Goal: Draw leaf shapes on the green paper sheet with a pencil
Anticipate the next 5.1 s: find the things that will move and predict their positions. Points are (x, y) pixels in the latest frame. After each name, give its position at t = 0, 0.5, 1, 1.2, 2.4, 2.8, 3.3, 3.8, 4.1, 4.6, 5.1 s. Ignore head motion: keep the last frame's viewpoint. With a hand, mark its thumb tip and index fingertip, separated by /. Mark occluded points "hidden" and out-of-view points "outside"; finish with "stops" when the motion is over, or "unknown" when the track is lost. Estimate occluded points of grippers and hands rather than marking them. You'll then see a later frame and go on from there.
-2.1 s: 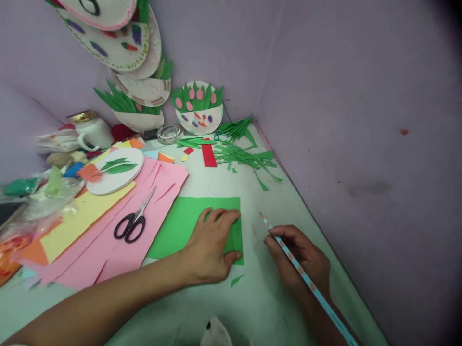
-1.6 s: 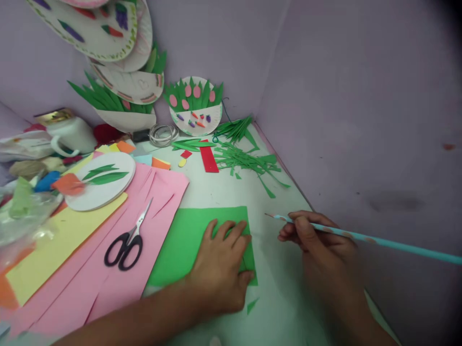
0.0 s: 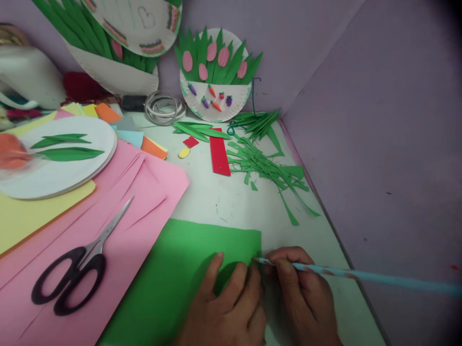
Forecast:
light blue pencil: (350, 274) (351, 270) (352, 279) (353, 280) (368, 286) (364, 277) (363, 277) (360, 283) (363, 288) (342, 281) (381, 310)
left hand: (265, 311)/(261, 295) (260, 316)/(261, 291) (259, 314)/(260, 293) (262, 314)/(259, 293) (264, 324)/(264, 289) (244, 317)/(266, 252) (247, 317)/(271, 250) (247, 322)/(270, 243) (260, 342)/(271, 248) outside/(270, 247) (252, 315)/(270, 242)
right hand: (278, 254)/(266, 270) (281, 250)/(269, 262) (287, 253)/(274, 261) (285, 251)/(271, 262) (286, 257)/(270, 270) (288, 255)/(271, 266) (288, 256)/(271, 268) (287, 261)/(269, 271) (285, 266)/(267, 276) (280, 269)/(267, 268) (294, 271)/(281, 279)

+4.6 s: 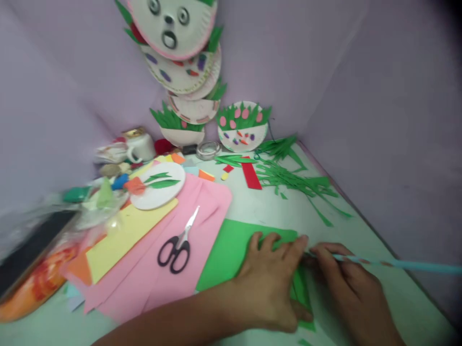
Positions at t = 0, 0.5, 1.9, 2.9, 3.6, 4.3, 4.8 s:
light blue pencil: (383, 262) (427, 285) (420, 286) (406, 284) (421, 312) (427, 318) (432, 324)
left hand: (321, 330)/(312, 240) (309, 307)/(311, 238) (309, 310)/(312, 239) (311, 311)/(315, 241) (312, 311)/(315, 242) (304, 273)/(320, 251) (305, 280)/(319, 253)
right hand: (323, 255)/(315, 261) (335, 256)/(327, 266) (328, 260)/(322, 274) (325, 268)/(321, 288) (332, 285)/(326, 308) (335, 293)/(329, 316) (337, 297)/(332, 322)

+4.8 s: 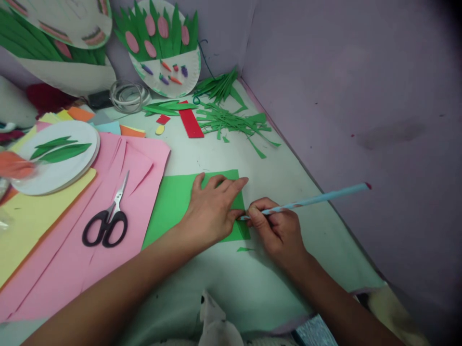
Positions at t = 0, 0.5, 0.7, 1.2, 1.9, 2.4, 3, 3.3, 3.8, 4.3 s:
light blue pencil: (304, 202) (309, 210) (310, 214) (315, 221) (314, 217) (273, 256) (266, 253) (269, 249) stops
green paper leaf template: (239, 210) (239, 210) (239, 210) (239, 210) (239, 210) (239, 210) (239, 210) (235, 209) (229, 209) (222, 208)
left hand: (236, 207)/(246, 181) (240, 214)/(246, 182) (241, 217)/(246, 183) (243, 224)/(247, 185) (244, 225)/(247, 187) (242, 223)/(245, 192) (226, 216)/(233, 201) (242, 222)/(247, 218) (233, 210)/(229, 210) (208, 203)/(221, 195)
right hand: (253, 209)/(250, 228) (256, 216)/(254, 236) (256, 219)/(253, 236) (259, 227)/(256, 246) (263, 225)/(261, 246) (259, 223)/(254, 222) (258, 228)/(253, 230) (260, 226)/(262, 230) stops

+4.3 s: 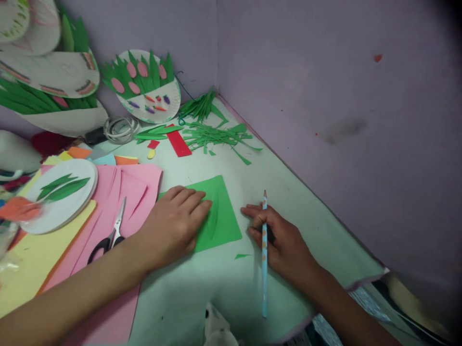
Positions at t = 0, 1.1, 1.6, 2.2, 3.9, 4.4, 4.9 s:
light blue pencil: (265, 253) (255, 237) (252, 235) (232, 220) hidden (164, 191) (103, 186)
green paper leaf template: (213, 219) (215, 213) (210, 211) (212, 213) (217, 230) hidden hidden
white paper plate with leaf cutouts: (58, 195) (58, 195) (58, 195) (58, 195) (58, 195) (58, 195) (71, 198)
clear plastic bag of colored clay: (13, 215) (13, 215) (13, 215) (13, 215) (13, 215) (13, 215) outside
left hand: (199, 217)/(212, 206) (203, 226)/(219, 214) (201, 221)/(213, 208) (205, 232)/(217, 224) (125, 226)/(128, 201) (26, 235)/(10, 224) (35, 213)/(42, 217)
right hand: (254, 229)/(256, 234) (241, 216)/(241, 217) (240, 216)/(239, 217) (224, 206)/(223, 208) unknown

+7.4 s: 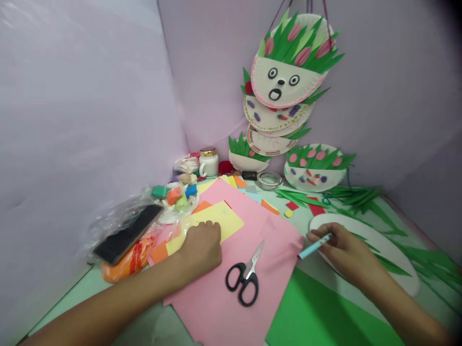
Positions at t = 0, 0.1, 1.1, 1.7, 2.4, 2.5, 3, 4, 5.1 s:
light blue pencil: (316, 245) (308, 243) (286, 211) (321, 228) (258, 247) (250, 246) (245, 228) hidden outside
green paper sheet: (328, 315) (328, 315) (328, 315) (328, 315) (328, 315) (328, 315) (328, 315) outside (322, 321)
black-handled scissors: (247, 275) (247, 275) (247, 275) (250, 265) (217, 221) (218, 218) (214, 219) (215, 224) (215, 224)
stack of pink and colored paper sheets: (227, 258) (226, 257) (225, 249) (226, 251) (222, 247) (220, 245) (215, 239) (209, 230) (209, 230)
left hand: (218, 248)/(219, 236) (222, 250)/(222, 232) (202, 222)/(206, 225) (247, 262)/(243, 252) (217, 234)/(220, 212) (218, 233)/(220, 211) (218, 230)/(218, 210) outside outside
right hand: (305, 234)/(315, 237) (299, 232)/(308, 233) (264, 207)/(274, 203) (303, 217)/(315, 220) (258, 243)/(266, 239) (254, 241)/(262, 236) (249, 234)/(247, 223) unknown

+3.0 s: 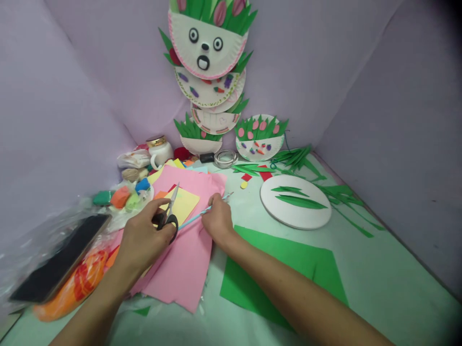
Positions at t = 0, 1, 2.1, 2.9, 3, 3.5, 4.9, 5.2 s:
light blue pencil: (204, 211) outside outside outside outside outside outside outside
green paper sheet: (283, 275) (282, 279) (266, 267) (266, 270) (267, 269) (267, 269) (272, 273) (272, 273)
stack of pink and colored paper sheets: (177, 231) (170, 224) stops
left hand: (169, 223)/(169, 202) (283, 300)/(295, 277) (278, 307)/(310, 281) (287, 299)/(300, 287) (286, 301)/(303, 288) (275, 299)/(297, 291) (279, 304)/(289, 280) (268, 298)/(283, 281)
right hand: (209, 216)/(205, 206) outside (339, 324)/(338, 334) (359, 334)/(342, 334) (360, 334)/(340, 332) (362, 335)/(341, 331) (343, 327)/(343, 320) (351, 345)/(349, 339)

